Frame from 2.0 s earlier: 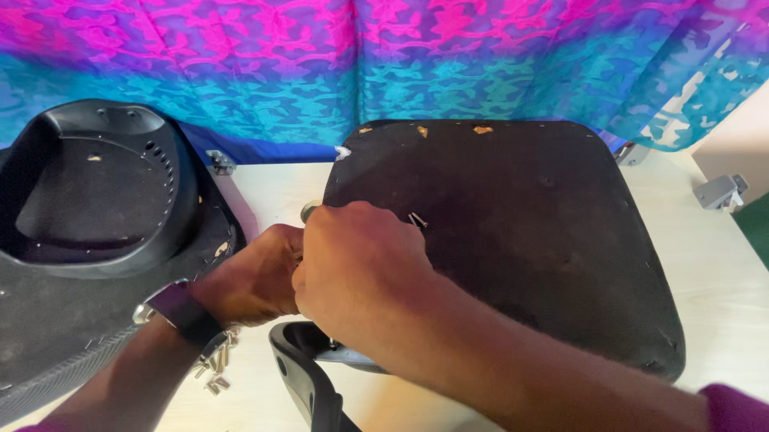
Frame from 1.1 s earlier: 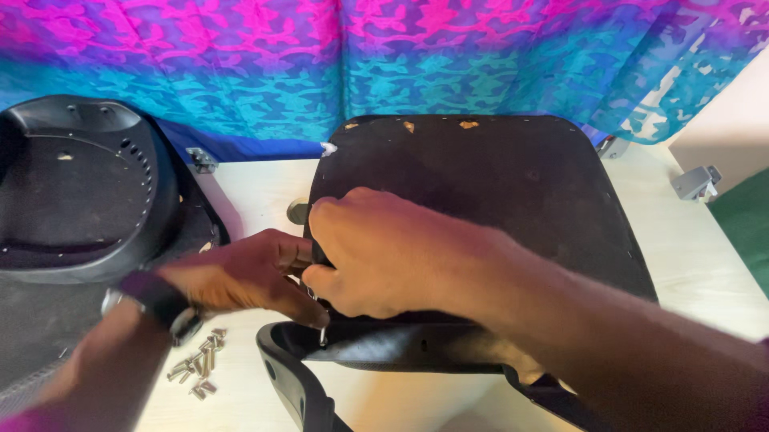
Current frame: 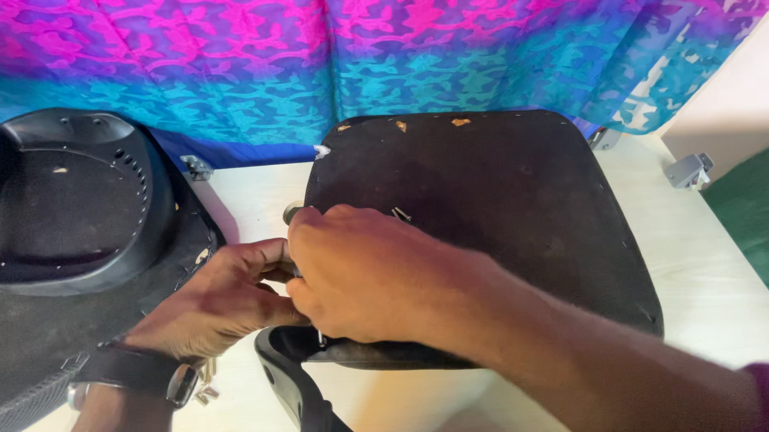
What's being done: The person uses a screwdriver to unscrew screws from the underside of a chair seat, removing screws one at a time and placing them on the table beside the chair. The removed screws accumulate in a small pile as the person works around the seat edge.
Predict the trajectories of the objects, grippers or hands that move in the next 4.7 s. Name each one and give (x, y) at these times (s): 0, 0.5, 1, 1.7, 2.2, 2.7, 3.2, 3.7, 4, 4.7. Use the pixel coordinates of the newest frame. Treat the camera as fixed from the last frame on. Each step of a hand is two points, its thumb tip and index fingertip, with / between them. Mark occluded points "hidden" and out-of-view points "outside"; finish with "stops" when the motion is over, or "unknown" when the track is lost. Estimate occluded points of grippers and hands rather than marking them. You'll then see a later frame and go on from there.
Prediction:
black-handled screwdriver: (309, 294) (324, 279) (307, 290) (309, 288) (315, 314) (329, 291) (327, 296) (324, 298) (323, 298) (294, 296)
left hand: (309, 319)/(324, 278) (332, 305)/(327, 289) (320, 317)/(339, 265) (310, 320)/(336, 287) (318, 328)/(341, 289) (335, 312)/(351, 283) (332, 316)/(348, 286) (327, 316)/(340, 289) (328, 317)/(339, 292) (295, 313)/(309, 274)
right hand: (301, 287)/(323, 260) (306, 277)/(336, 237) (314, 286)/(343, 277) (318, 307)/(310, 271) (304, 280)/(335, 277) (315, 267)/(377, 289) (306, 270)/(366, 293) (303, 277)/(360, 299) (305, 279)/(364, 305) (307, 321)/(265, 275)

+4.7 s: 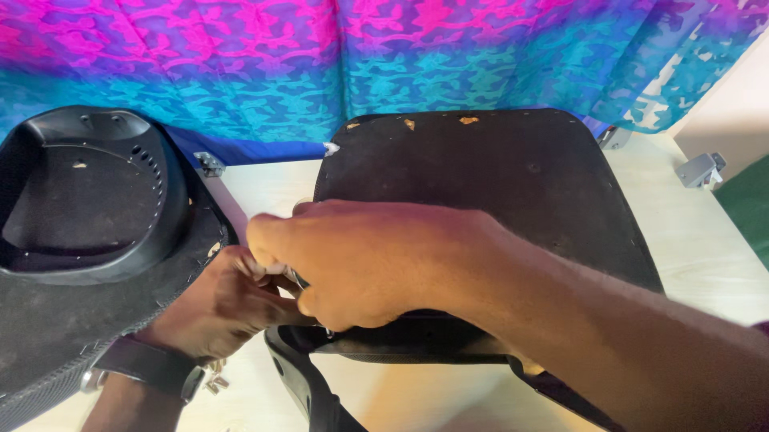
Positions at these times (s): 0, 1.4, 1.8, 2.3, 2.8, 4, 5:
black-handled screwdriver: (300, 283) (311, 287) (317, 283) (324, 278) hidden hidden hidden
left hand: (301, 301)/(315, 263) (317, 317)/(340, 288) (318, 318)/(334, 287) (346, 306)/(348, 283) (315, 321)/(338, 303) (304, 336)/(314, 312) (322, 347)/(344, 316)
right hand: (312, 307)/(272, 263) (316, 296)/(339, 279) (302, 298)/(318, 288) (317, 304)/(306, 249) (313, 313)/(330, 292) (293, 311)/(294, 301) (358, 328)/(350, 311)

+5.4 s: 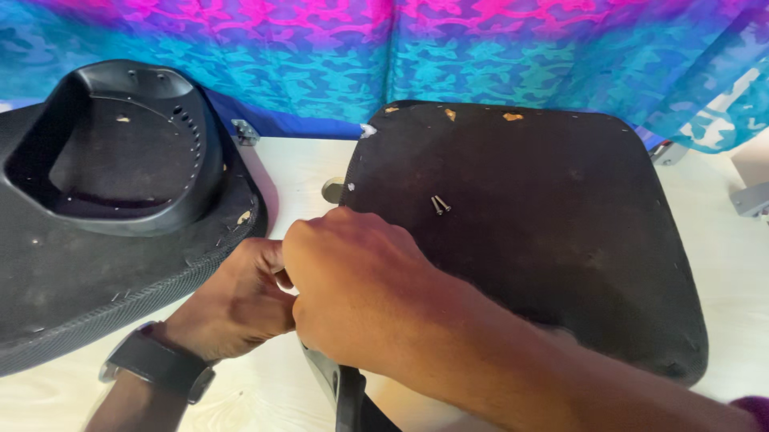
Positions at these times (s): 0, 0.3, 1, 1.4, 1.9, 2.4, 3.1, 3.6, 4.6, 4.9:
left hand: (324, 319)/(339, 293) (345, 301)/(354, 292) (298, 306)/(320, 282) (311, 295)/(334, 268) (345, 300)/(360, 279) (310, 310)/(309, 269) (349, 301)/(355, 292) (317, 312)/(313, 281) (336, 322)/(353, 305) (309, 308)/(329, 276)
right hand: (324, 302)/(319, 281) (324, 276)/(331, 266) (333, 292)/(315, 283) (306, 287)/(300, 255) (367, 295)/(338, 271) (345, 327)/(336, 310) (360, 303)/(368, 293) (363, 311)/(349, 290) (365, 316)/(361, 297) (352, 334)/(346, 322)

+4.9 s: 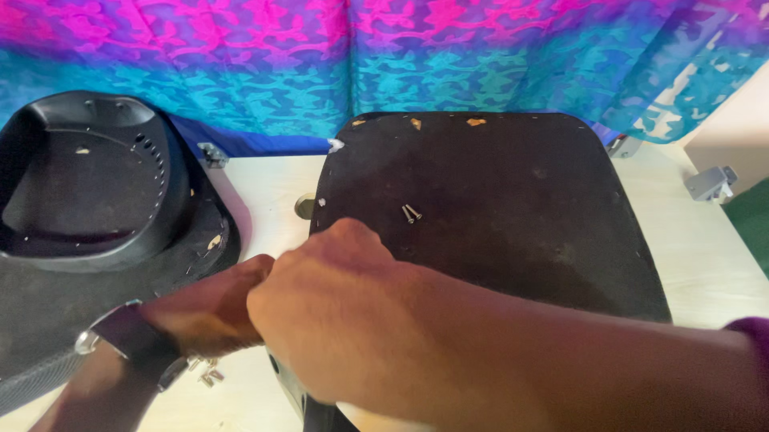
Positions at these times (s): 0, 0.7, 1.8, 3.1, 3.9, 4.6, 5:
left hand: (287, 330)/(307, 295) (353, 348)/(375, 300) (311, 328)/(319, 292) (337, 338)/(358, 290) (323, 334)/(327, 326) (345, 336)/(365, 308) (321, 326)/(317, 301)
right hand: (326, 354)/(320, 342) (361, 319)/(373, 309) (344, 340)/(340, 320) (341, 308)/(343, 282) (355, 342)/(350, 328) (369, 326)/(377, 335) (362, 342)/(355, 334)

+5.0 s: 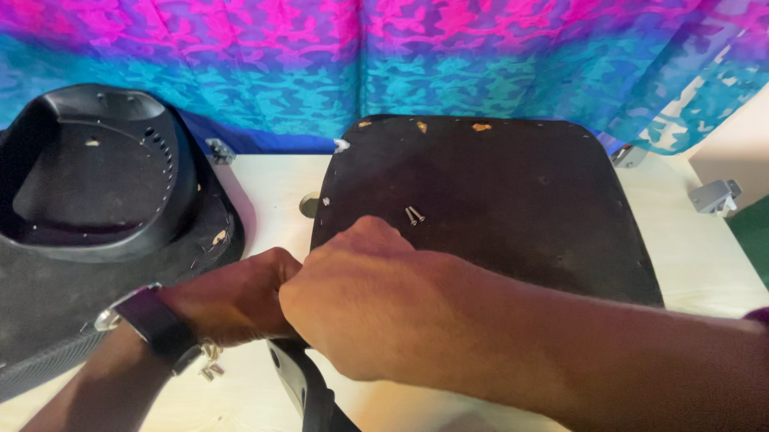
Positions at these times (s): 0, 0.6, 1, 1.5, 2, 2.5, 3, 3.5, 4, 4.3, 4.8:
black-handled screwdriver: hidden hidden hidden (345, 307) (341, 314) (337, 322) hidden hidden hidden hidden hidden
left hand: (321, 324)/(318, 299) (330, 335)/(363, 320) (351, 338)/(389, 305) (327, 316)/(352, 298) (333, 348)/(362, 327) (324, 339)/(354, 320) (308, 353)/(319, 339) (328, 333)/(331, 300) (321, 357)/(344, 327) (297, 353)/(306, 338) (305, 342)/(318, 340)
right hand: (361, 340)/(354, 332) (338, 339)/(375, 339) (374, 322)/(398, 321) (370, 314)/(385, 297) (340, 349)/(352, 333) (365, 337)/(363, 311) (342, 355)/(341, 336) (326, 345)/(344, 337) (341, 339)/(326, 328) (305, 362)/(310, 334) (321, 358)/(333, 340)

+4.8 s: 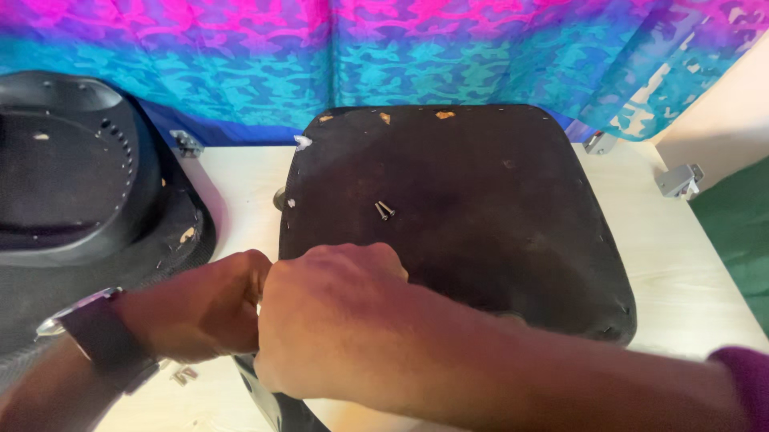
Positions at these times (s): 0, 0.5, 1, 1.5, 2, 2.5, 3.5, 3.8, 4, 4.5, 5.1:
left hand: (280, 341)/(293, 338) (277, 338)/(306, 307) (278, 350)/(279, 341) (293, 338)/(309, 335) (272, 355)/(275, 340) (302, 347)/(306, 321) (268, 337)/(278, 312) (271, 315)/(257, 292) (260, 321)/(292, 278) (240, 348)/(289, 300) (268, 334)/(278, 320)
right hand: (293, 358)/(306, 338) (311, 338)/(299, 329) (297, 342)/(299, 327) (320, 361)/(330, 346) (289, 361)/(289, 341) (305, 344)/(328, 339) (262, 312)/(258, 288) (284, 311)/(292, 280) (266, 319)/(295, 293) (262, 350)/(260, 331) (268, 318)/(262, 301)

